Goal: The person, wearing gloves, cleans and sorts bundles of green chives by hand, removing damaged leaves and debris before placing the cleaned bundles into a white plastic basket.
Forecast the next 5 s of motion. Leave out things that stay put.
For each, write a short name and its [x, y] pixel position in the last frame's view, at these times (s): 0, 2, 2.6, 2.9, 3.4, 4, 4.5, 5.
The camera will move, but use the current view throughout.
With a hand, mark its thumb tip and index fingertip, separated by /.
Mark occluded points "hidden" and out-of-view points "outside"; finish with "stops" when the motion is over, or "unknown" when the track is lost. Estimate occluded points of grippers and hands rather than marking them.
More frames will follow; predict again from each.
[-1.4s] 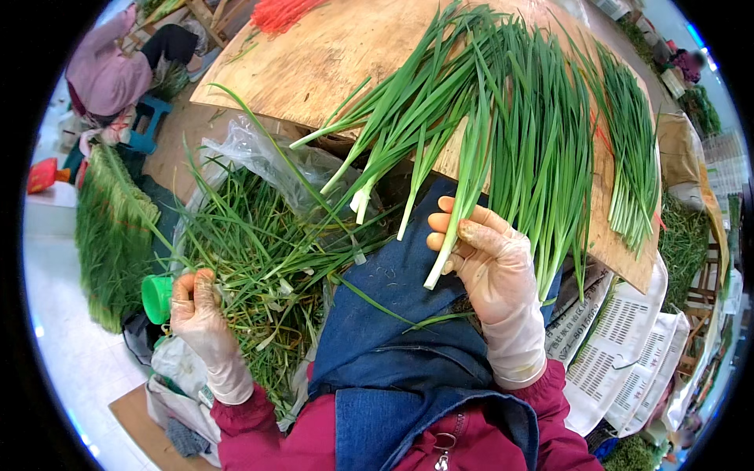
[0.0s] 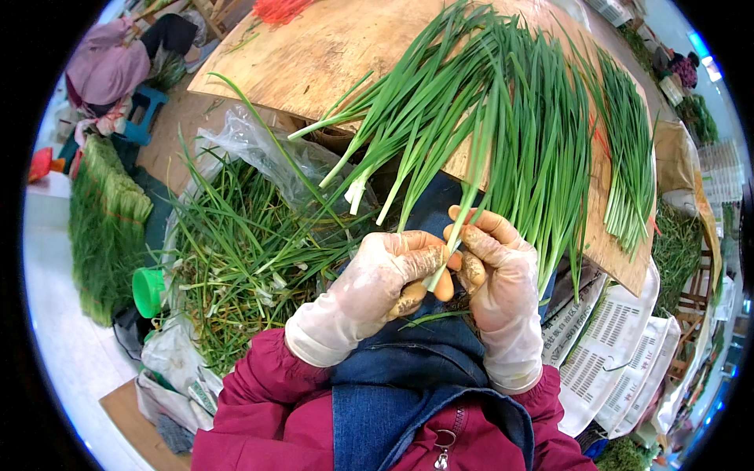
bunch of trimmed green chives: [481, 159] [510, 148] [499, 160] [510, 169] [555, 154] [498, 141] [501, 148] [509, 148]
left hand: [443, 249]/[453, 263] [274, 259]/[269, 250] [334, 282]/[325, 270] [383, 299]/[378, 285] [350, 209]/[339, 190] [391, 236]/[402, 233] [440, 253]/[432, 252] [429, 225]/[423, 236]
right hand: [476, 223]/[460, 213] [495, 209]/[481, 206] [470, 233]/[458, 222] [472, 246]/[467, 234] [551, 211]/[533, 207] [466, 207]/[451, 200] [450, 221]/[450, 205] [456, 233]/[457, 220]

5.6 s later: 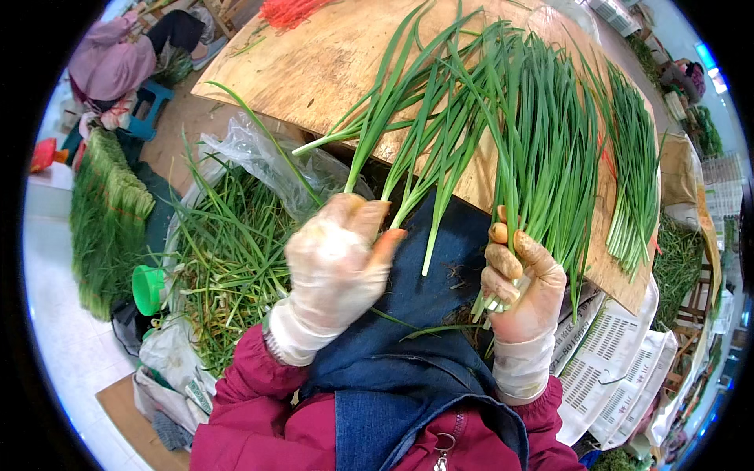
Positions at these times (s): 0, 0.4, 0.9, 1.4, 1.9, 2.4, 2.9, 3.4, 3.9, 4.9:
bunch of trimmed green chives: [524, 165] [520, 165] [522, 167] [515, 171] [493, 162] [533, 169] [493, 165] [500, 166] [498, 168] [511, 159]
left hand: [387, 227]/[381, 203] [411, 219]/[403, 219] [422, 241]/[418, 254] [370, 251]/[361, 262] [410, 280]/[407, 279] [274, 269]/[269, 251] [406, 255]/[401, 246] [433, 251]/[426, 259] [417, 240]/[421, 241] [398, 187]/[396, 187]
right hand: [531, 235]/[509, 214] [482, 230]/[464, 218] [450, 240]/[454, 227] [496, 232]/[491, 226] [446, 247]/[448, 237] [510, 248]/[488, 203] [439, 232]/[432, 214] [450, 230]/[439, 218] [452, 234]/[439, 230] [484, 238]/[462, 227]

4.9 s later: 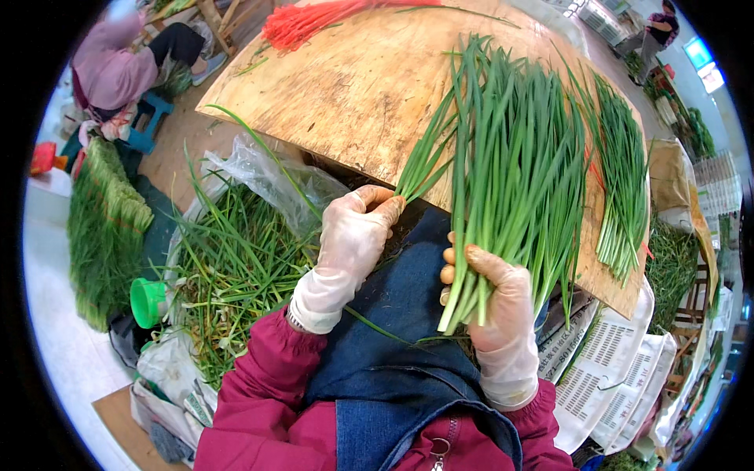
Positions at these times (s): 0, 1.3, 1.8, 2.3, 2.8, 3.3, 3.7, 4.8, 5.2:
bunch of trimmed green chives: [501, 177] [525, 203] [547, 183] [641, 160] [333, 274] [664, 143] [689, 144] [470, 202] [477, 199]
yellowish chive leaf: hidden [523, 57] [523, 57] [523, 57] [523, 57] [525, 64] [500, 56] hidden hidden
left hand: [396, 205]/[393, 206] [484, 258]/[477, 252] [504, 301]/[510, 258] [523, 266]/[526, 253] [407, 368]/[415, 343] [456, 94]/[448, 78] [338, 97]/[346, 93] [460, 285]/[451, 251] [468, 282]/[451, 229]
right hand: [477, 251]/[457, 242] [578, 298]/[579, 284] [517, 279]/[508, 268] [617, 255]/[608, 239] [411, 392]/[393, 329] [662, 261]/[632, 223] [692, 250]/[662, 188] [446, 321]/[437, 304] [489, 257]/[488, 239]

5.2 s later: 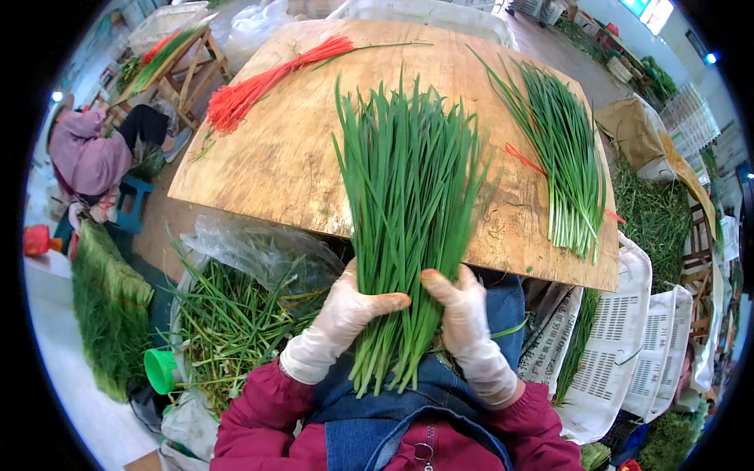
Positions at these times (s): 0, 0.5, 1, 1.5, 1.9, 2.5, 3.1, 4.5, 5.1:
bunch of trimmed green chives: [406, 224] [448, 134] [483, 69] [609, 137] [600, 170] [560, 158] [566, 172] stops
left hand: [409, 301]/[391, 256] [452, 244]/[421, 165] [472, 160]/[459, 115] [624, 118]/[605, 117] [606, 161]/[569, 168] [544, 153]/[518, 136] [501, 178]/[499, 171] [537, 338]/[547, 336] [539, 339]/[547, 337]
right hand: [425, 274]/[431, 257] [449, 180]/[457, 147] [457, 127]/[481, 98] [615, 84]/[601, 87] [600, 149]/[591, 149] [570, 149]/[584, 156] [591, 143]/[592, 159] [484, 386]/[497, 387] [515, 391]/[520, 390]

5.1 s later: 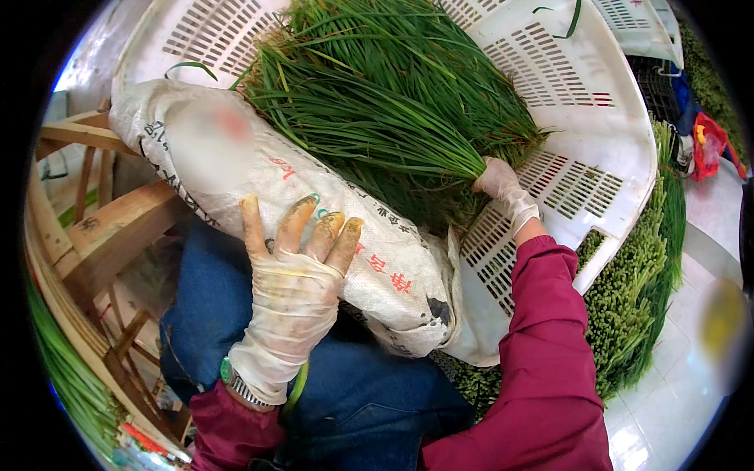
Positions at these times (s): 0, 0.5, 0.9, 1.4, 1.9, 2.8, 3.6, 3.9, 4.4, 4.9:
bunch of untrimmed green chives: [383, 135] [419, 106] [452, 35] outside hidden outside [205, 443] [90, 411] hidden hidden
left hand: [339, 260]/[350, 225] [332, 260]/[349, 225] [333, 259]/[352, 222] [341, 255]/[352, 223] [381, 376]/[320, 282] outside outside/[201, 465] unknown
right hand: [475, 186]/[481, 170] [498, 149]/[507, 136] [542, 104]/[540, 69] [540, 113]/[544, 104] [527, 338]/[527, 289] outside outside/[190, 456] unknown

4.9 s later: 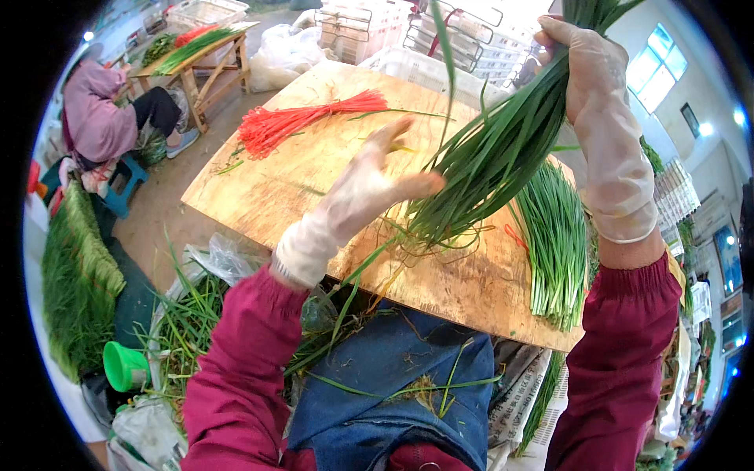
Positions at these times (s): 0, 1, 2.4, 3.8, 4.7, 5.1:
bunch of untrimmed green chives: [507, 147] [538, 187] [580, 238] [574, 233] [472, 234] [466, 235]
left hand: [448, 198]/[414, 128] [400, 299]/[396, 301] [407, 311]/[423, 281] [232, 370]/[240, 362] [245, 343]/[251, 354] [283, 331]/[295, 314]
right hand: [545, 20]/[545, 24] [598, 67]/[590, 67] [696, 99]/[675, 73] [700, 106]/[688, 89] [572, 130]/[565, 129] [555, 160]/[550, 163]

